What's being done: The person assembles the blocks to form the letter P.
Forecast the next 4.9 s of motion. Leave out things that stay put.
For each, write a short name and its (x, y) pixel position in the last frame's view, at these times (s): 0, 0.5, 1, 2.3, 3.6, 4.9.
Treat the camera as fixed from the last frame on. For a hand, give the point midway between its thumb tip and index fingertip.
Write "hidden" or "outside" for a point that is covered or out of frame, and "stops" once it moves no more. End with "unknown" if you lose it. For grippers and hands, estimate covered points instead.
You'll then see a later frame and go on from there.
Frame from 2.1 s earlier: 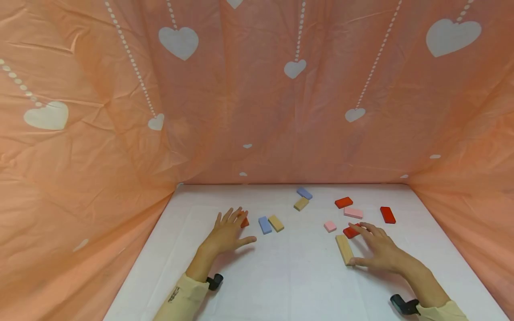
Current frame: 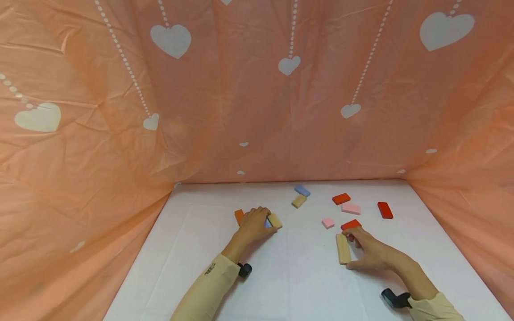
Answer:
long wooden block: (343, 249) (329, 248) (310, 255) (288, 274) stops
short wooden block: (275, 221) (274, 221) (277, 227) (283, 242) (285, 245) (286, 246)
left hand: (270, 223) (270, 224) (272, 229) (278, 244) stops
right hand: (341, 251) (327, 251) (309, 257) (285, 276) stops

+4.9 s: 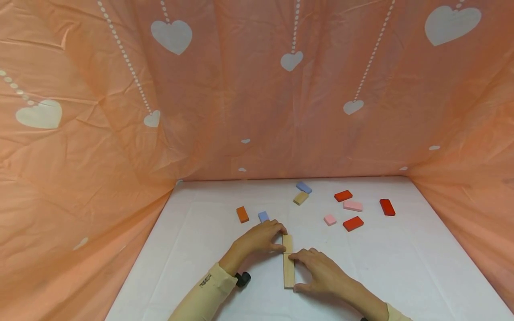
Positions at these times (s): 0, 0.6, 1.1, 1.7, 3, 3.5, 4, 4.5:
light blue block: (263, 218) (265, 219) (265, 220) (265, 219) (285, 225) stops
left hand: (282, 243) (275, 231) (264, 221) (261, 221) (281, 227) stops
right hand: (289, 274) (288, 263) (287, 259) stops

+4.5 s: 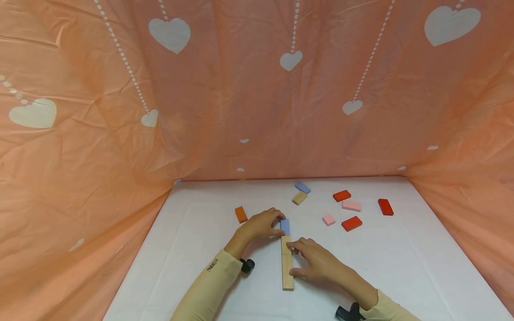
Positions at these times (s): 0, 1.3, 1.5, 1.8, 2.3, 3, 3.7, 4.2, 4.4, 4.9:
orange block: (241, 214) (241, 214) (241, 214) (241, 214) (241, 214) (264, 209) (278, 208) (283, 210) stops
left hand: (282, 228) (250, 217) (244, 216) (238, 216) (237, 215) (260, 211) (275, 209) (280, 211) stops

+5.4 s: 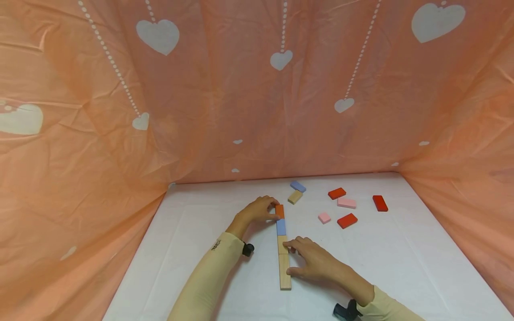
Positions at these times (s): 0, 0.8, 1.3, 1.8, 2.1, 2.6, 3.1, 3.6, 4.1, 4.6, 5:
short wooden block: (296, 197) (296, 197) (296, 197) (296, 197) (296, 197) (296, 197) (295, 197) (292, 195) (282, 194) (279, 198) (279, 199)
left hand: (276, 213) (275, 212) (273, 219) (276, 229) (278, 231) stops
right hand: (282, 260) (282, 257) (287, 236) (293, 211) (295, 203) (294, 201) (294, 201) (291, 200) (281, 196) (278, 199) (279, 200)

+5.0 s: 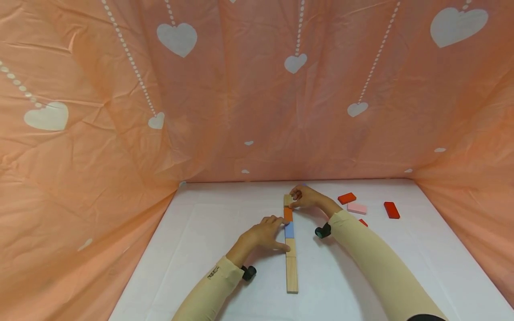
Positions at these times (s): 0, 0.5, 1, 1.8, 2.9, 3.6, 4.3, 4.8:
light blue block: hidden hidden hidden (306, 188) (306, 190) (301, 196) stops
right hand: (288, 202) (287, 202) (290, 195) (305, 191) (307, 193) (301, 196) stops

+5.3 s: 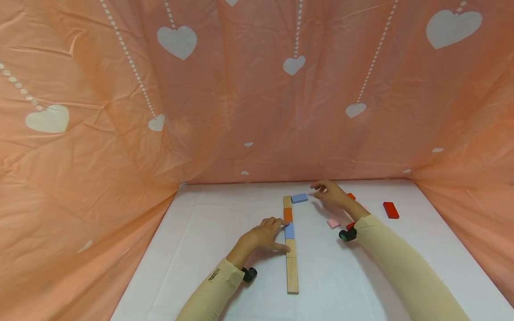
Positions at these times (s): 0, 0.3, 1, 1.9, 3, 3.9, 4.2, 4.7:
red block: (351, 196) (349, 197) (346, 198) (331, 197) (316, 198) stops
right hand: (310, 192) (323, 192) (338, 200) (327, 197) (312, 199) (312, 199) (316, 197) (337, 197)

